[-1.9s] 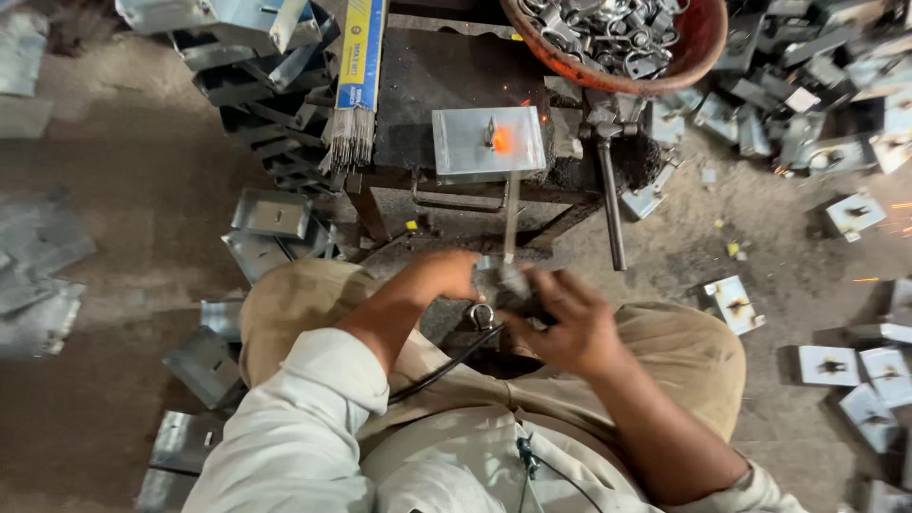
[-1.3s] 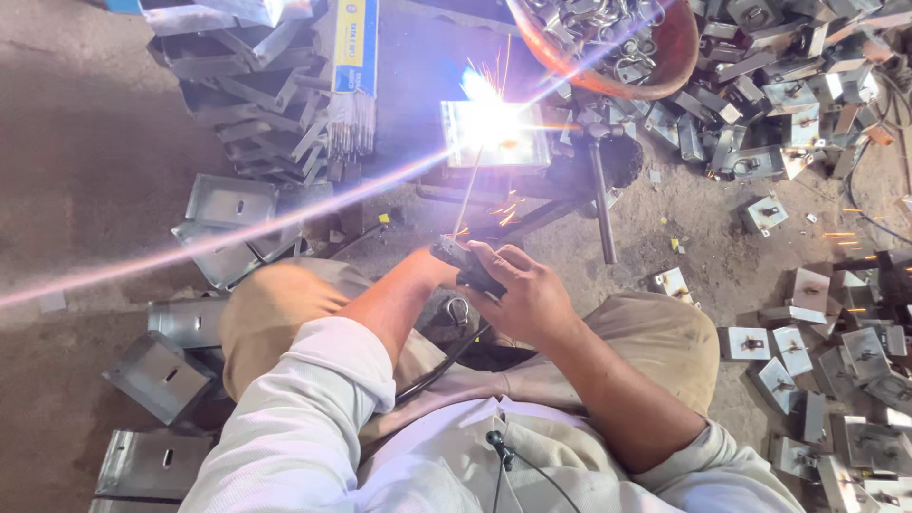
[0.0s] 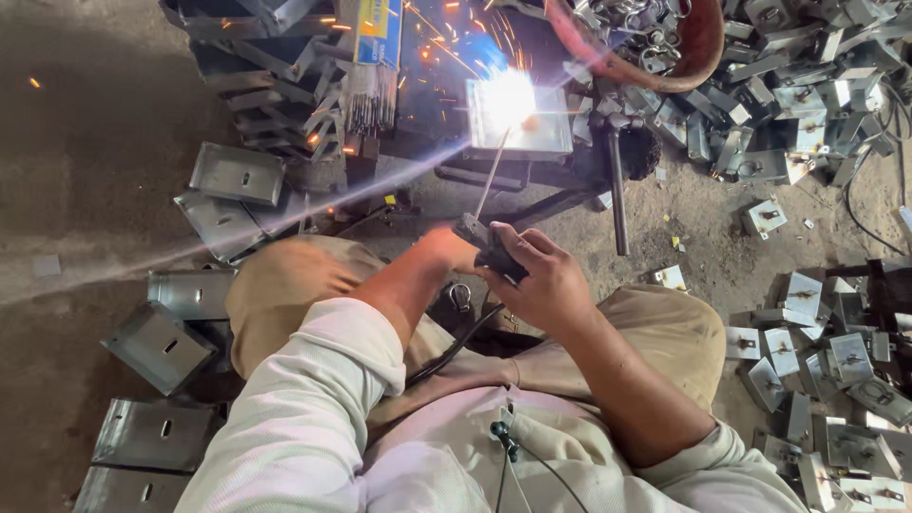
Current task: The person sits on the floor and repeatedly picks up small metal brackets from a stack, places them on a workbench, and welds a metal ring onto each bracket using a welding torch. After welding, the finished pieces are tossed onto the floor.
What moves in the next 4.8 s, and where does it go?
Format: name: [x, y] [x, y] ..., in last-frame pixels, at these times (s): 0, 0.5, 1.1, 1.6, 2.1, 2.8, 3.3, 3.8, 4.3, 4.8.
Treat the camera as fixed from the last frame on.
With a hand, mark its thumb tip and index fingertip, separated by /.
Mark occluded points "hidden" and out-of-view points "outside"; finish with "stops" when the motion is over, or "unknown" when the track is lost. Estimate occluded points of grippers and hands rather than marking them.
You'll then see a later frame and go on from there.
welding electrode holder with cable: [490, 248] [489, 244] [562, 225] [721, 350] [595, 387] hidden hidden hidden hidden hidden
shallow metal tray bracket: [519, 114] [519, 114] [519, 114] [513, 113] [553, 115] [835, 391] [835, 391] [835, 391] hidden hidden
left hand: [495, 279]/[495, 242] [498, 279]/[497, 244] [485, 259]/[484, 220] [464, 157]/[465, 54] [519, 154]/[549, 85] [693, 356]/[739, 318] [415, 194]/[408, 156] [300, 184]/[262, 147] [247, 30]/outside outside
right hand: [485, 275]/[496, 222] [480, 269]/[494, 216] [557, 232]/[582, 197] [752, 350]/[726, 339] [599, 383]/[590, 381] [625, 374]/[617, 382] [677, 296]/[664, 297] [611, 244]/[605, 242] [578, 249]/[575, 249] [583, 243]/[579, 242]

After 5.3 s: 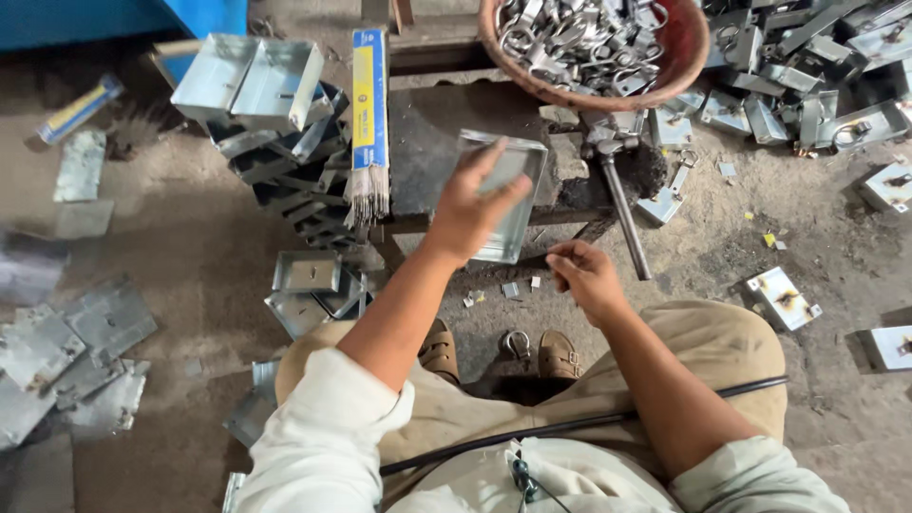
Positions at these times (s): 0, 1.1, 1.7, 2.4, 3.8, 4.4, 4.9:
shallow metal tray bracket: [499, 197] [496, 217] stops
metal ring with clip: hidden hidden [585, 53] [472, 182] [488, 180] [487, 183] [492, 199]
metal-handled hammer: [617, 197] [617, 197] [617, 197] [620, 185] [726, 151] [562, 223] [613, 207]
left hand: [512, 191]/[500, 153] [625, 117]/[601, 95] [595, 70]/[572, 67] [472, 156]/[471, 156] [486, 159]/[481, 148] [486, 164]/[479, 148] [479, 175]/[475, 163]
right hand: [553, 255]/[551, 250] [517, 257]/[519, 245] [534, 243]/[534, 233] [609, 235]/[635, 203] [718, 280]/[713, 282] [585, 283]/[591, 261] [640, 257]/[649, 229]

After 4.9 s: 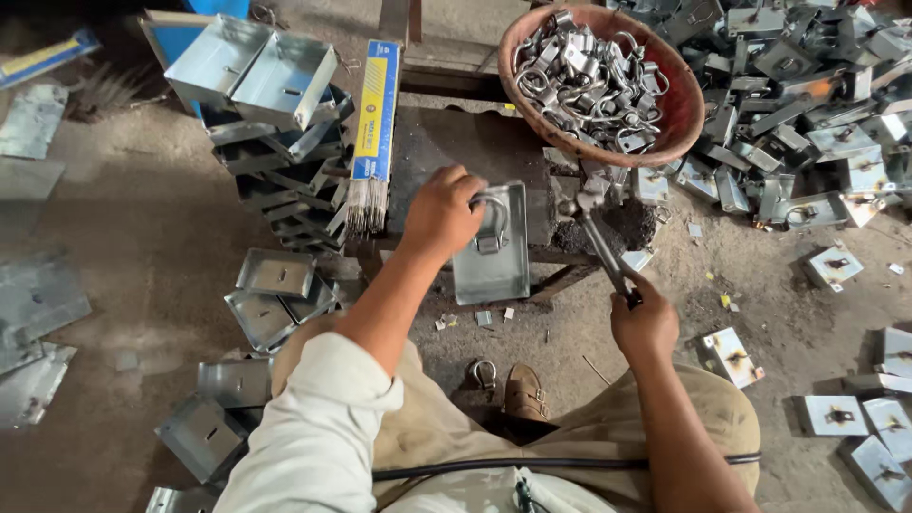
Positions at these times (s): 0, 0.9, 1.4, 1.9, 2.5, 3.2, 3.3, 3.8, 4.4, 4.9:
welding electrode holder with cable: hidden hidden hidden hidden [603, 298] [589, 287] [588, 289] [580, 289] [583, 287] [625, 275]
shallow metal tray bracket: [490, 242] [468, 199] [473, 190] stops
left hand: [479, 199]/[477, 187] [477, 186]/[466, 179] [464, 173]/[459, 167] [463, 170]/[461, 164] [463, 173]/[458, 167] [456, 174]/[455, 171] [457, 174]/[454, 170] [454, 173]/[451, 168] [457, 169]/[453, 163] [465, 198]/[423, 178]
right hand: [619, 295]/[629, 269] [697, 322]/[714, 302] [718, 403]/[697, 398] unknown

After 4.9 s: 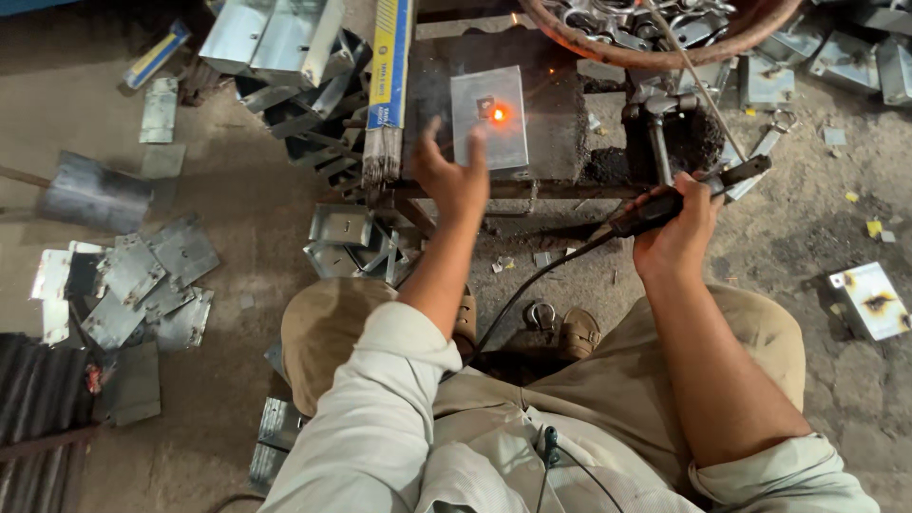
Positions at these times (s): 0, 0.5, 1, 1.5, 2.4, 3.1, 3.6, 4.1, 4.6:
welding electrode holder with cable: [681, 200] [683, 200] [691, 199] [670, 198] [653, 205] [653, 206] [658, 200] [622, 244] [481, 264]
shallow metal tray bracket: [489, 118] [477, 101] [491, 104] [504, 135] [506, 131] [510, 131] [508, 124] [494, 123] [494, 123]
left hand: [481, 133]/[437, 118] [471, 142]/[444, 139] [433, 157]/[494, 146] [453, 189]/[442, 104] [454, 187]/[443, 107] [453, 189]/[445, 109] [454, 184]/[443, 102] [532, 282]/[531, 236] [571, 279]/[576, 260]
right hand: [683, 181]/[695, 179] [687, 180]/[701, 176] [686, 185]/[699, 179] [639, 209]/[680, 171] [621, 216]/[654, 179] [622, 218]/[652, 176] [627, 212]/[656, 173] [597, 253]/[639, 207] [480, 282]/[471, 245]

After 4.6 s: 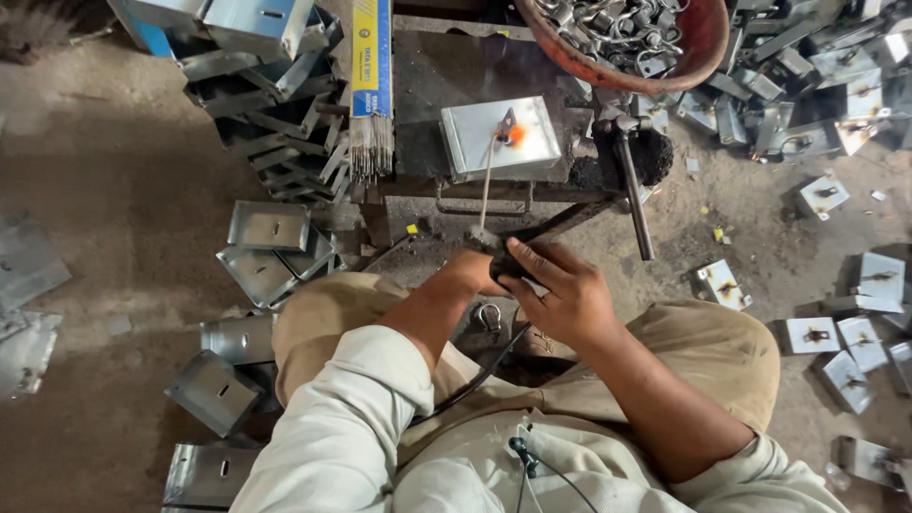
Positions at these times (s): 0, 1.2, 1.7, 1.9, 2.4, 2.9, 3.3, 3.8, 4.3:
welding electrode holder with cable: [513, 259] [507, 251] [507, 245] [509, 243] [729, 215] [689, 380] [639, 403] hidden hidden
shallow metal tray bracket: [500, 135] [500, 135] [500, 135] [500, 135] [500, 135] [469, 128] [466, 124] [890, 351] [877, 356]
left hand: [520, 284]/[519, 267] [516, 291]/[521, 269] [511, 291]/[515, 267] [507, 291]/[509, 267] [492, 225]/[480, 202] [428, 178]/[423, 88] [442, 166]/[480, 115] [798, 322]/[825, 280] [463, 182]/[456, 164]
right hand: [505, 278]/[510, 240] [502, 264]/[505, 223] [503, 261]/[508, 221] [504, 261]/[509, 218] [752, 227]/[739, 205] [698, 374]/[681, 359] [657, 383]/[638, 396] [643, 392]/[633, 402] [733, 341]/[719, 348]

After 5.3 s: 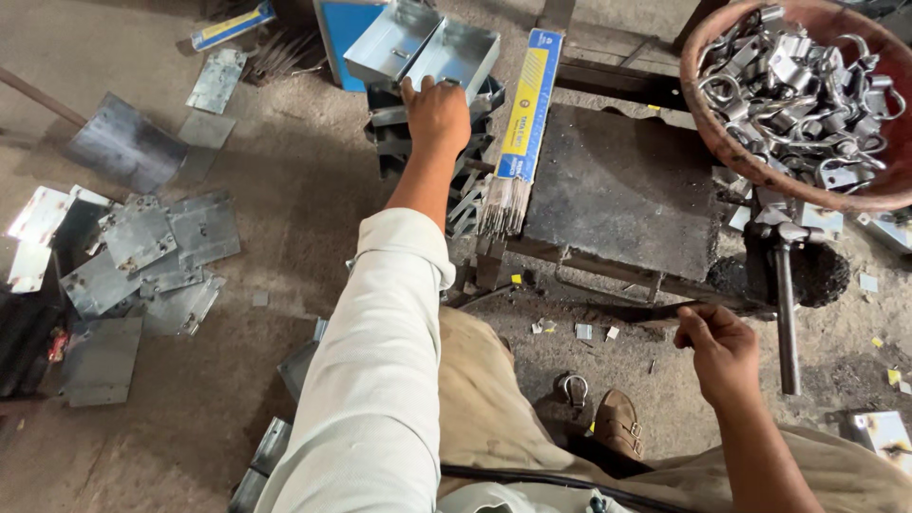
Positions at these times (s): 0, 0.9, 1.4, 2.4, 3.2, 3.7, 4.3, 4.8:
shallow metal tray bracket: [453, 60] [615, 245] [616, 250] [620, 262] stops
metal ring with clip: hidden hidden hidden [637, 281] [618, 229] [622, 227] [627, 230] [607, 236]
metal-handled hammer: [785, 296] [785, 296] [785, 296] [785, 296] [786, 275] [711, 310] [910, 309] [755, 288]
left hand: [470, 107]/[457, 93] [637, 310]/[628, 291] [757, 168]/[756, 132] [651, 251]/[649, 256] [632, 201]/[617, 202] [633, 197]/[620, 198] [638, 204]/[628, 206] [605, 213]/[598, 193]
right hand: [686, 312]/[681, 316] [648, 308]/[644, 302] [612, 310]/[618, 290] [623, 331]/[635, 315] [770, 338]/[796, 313] [692, 368]/[709, 334] [786, 372]/[794, 357] [758, 352]/[784, 323]

